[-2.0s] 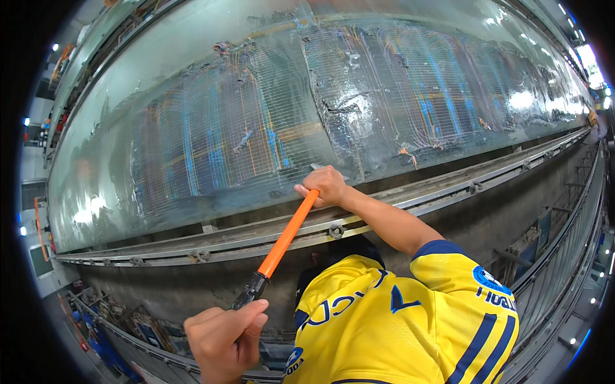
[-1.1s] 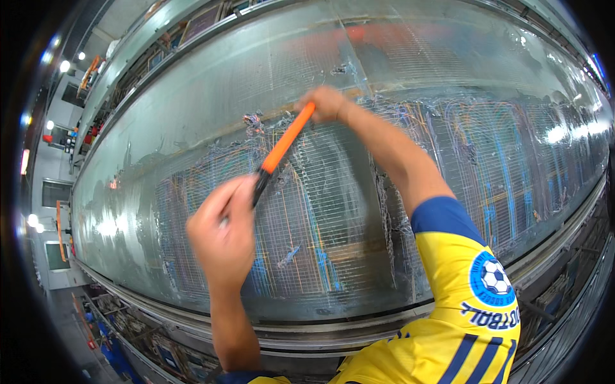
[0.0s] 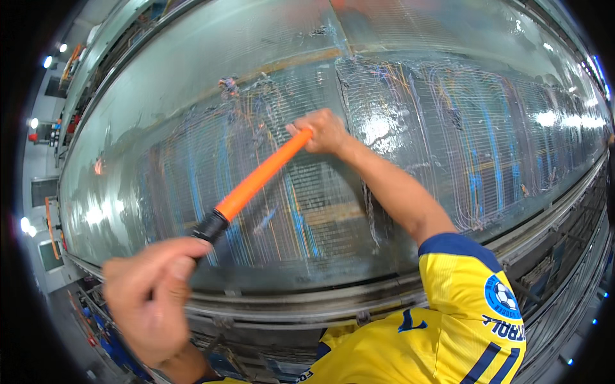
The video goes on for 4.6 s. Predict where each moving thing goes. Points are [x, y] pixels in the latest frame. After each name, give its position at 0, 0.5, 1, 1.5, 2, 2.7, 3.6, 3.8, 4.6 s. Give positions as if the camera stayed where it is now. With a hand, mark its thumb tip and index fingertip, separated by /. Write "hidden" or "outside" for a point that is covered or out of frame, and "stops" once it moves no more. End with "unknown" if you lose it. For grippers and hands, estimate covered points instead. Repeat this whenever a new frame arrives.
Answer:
orange-handled scraper with black grip: [261, 176] [254, 129] [321, 337] [305, 307] [244, 116] [314, 331] [240, 124] [251, 57] [322, 341]
left hand: [178, 247]/[190, 243] [192, 185]/[200, 181] outside outside/[260, 379] [118, 110]/[132, 105] outside unknown
right hand: [289, 132]/[304, 136] [278, 96]/[286, 95] [327, 278]/[345, 275] [321, 233]/[341, 239] [289, 102]/[304, 111] [322, 272]/[341, 271] [299, 97]/[313, 109] [291, 55]/[300, 63] [335, 279]/[354, 281]

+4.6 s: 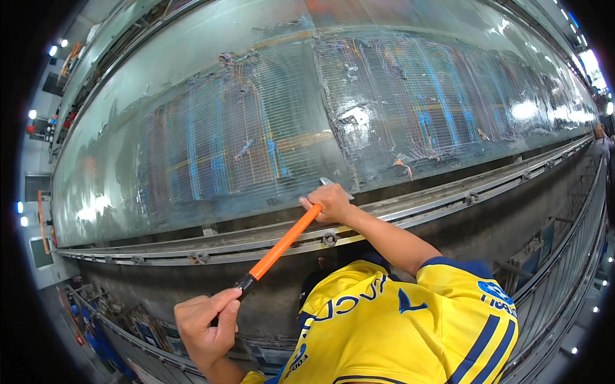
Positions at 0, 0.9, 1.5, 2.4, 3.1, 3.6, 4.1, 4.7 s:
orange-handled scraper with black grip: [284, 244] [254, 76] [302, 257] [294, 220] [304, 225] [288, 213] [296, 211] [310, 210]
left hand: [237, 299]/[234, 290] [227, 95]/[229, 89] [275, 324]/[266, 313] [266, 285]/[258, 275] [273, 285]/[268, 276] [267, 276]/[260, 264] [262, 273]/[255, 262] [282, 272]/[275, 259]
right hand: [301, 201]/[319, 205] [264, 61]/[273, 62] [304, 220]/[322, 216] [306, 183]/[309, 179] [317, 185]/[323, 182] [292, 183]/[311, 171] [303, 179]/[323, 173] [313, 179]/[335, 169]

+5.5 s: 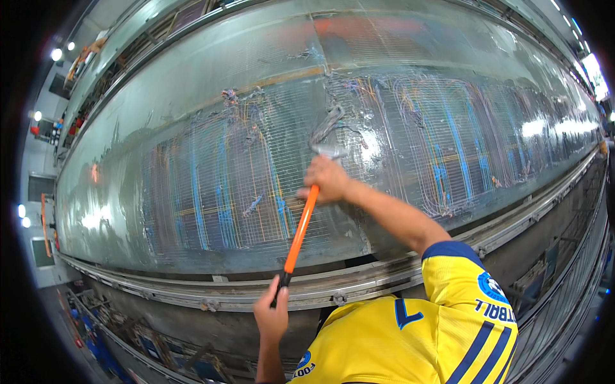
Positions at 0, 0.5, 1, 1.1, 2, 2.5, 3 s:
orange-handled scraper with black grip: [303, 227] [316, 190] [245, 185] [249, 202] [303, 290] [306, 286] [291, 217]
left hand: [285, 291]/[278, 278] [299, 255]/[291, 239] [280, 241]/[264, 227] [275, 273]/[260, 256] [275, 354]/[268, 341] [279, 356]/[272, 343] [277, 296]/[265, 280]
right hand: [303, 196]/[317, 188] [310, 162]/[328, 161] [242, 176]/[244, 169] [245, 201]/[248, 192] [307, 246]/[327, 245] [307, 237]/[328, 238] [286, 177]/[300, 175]

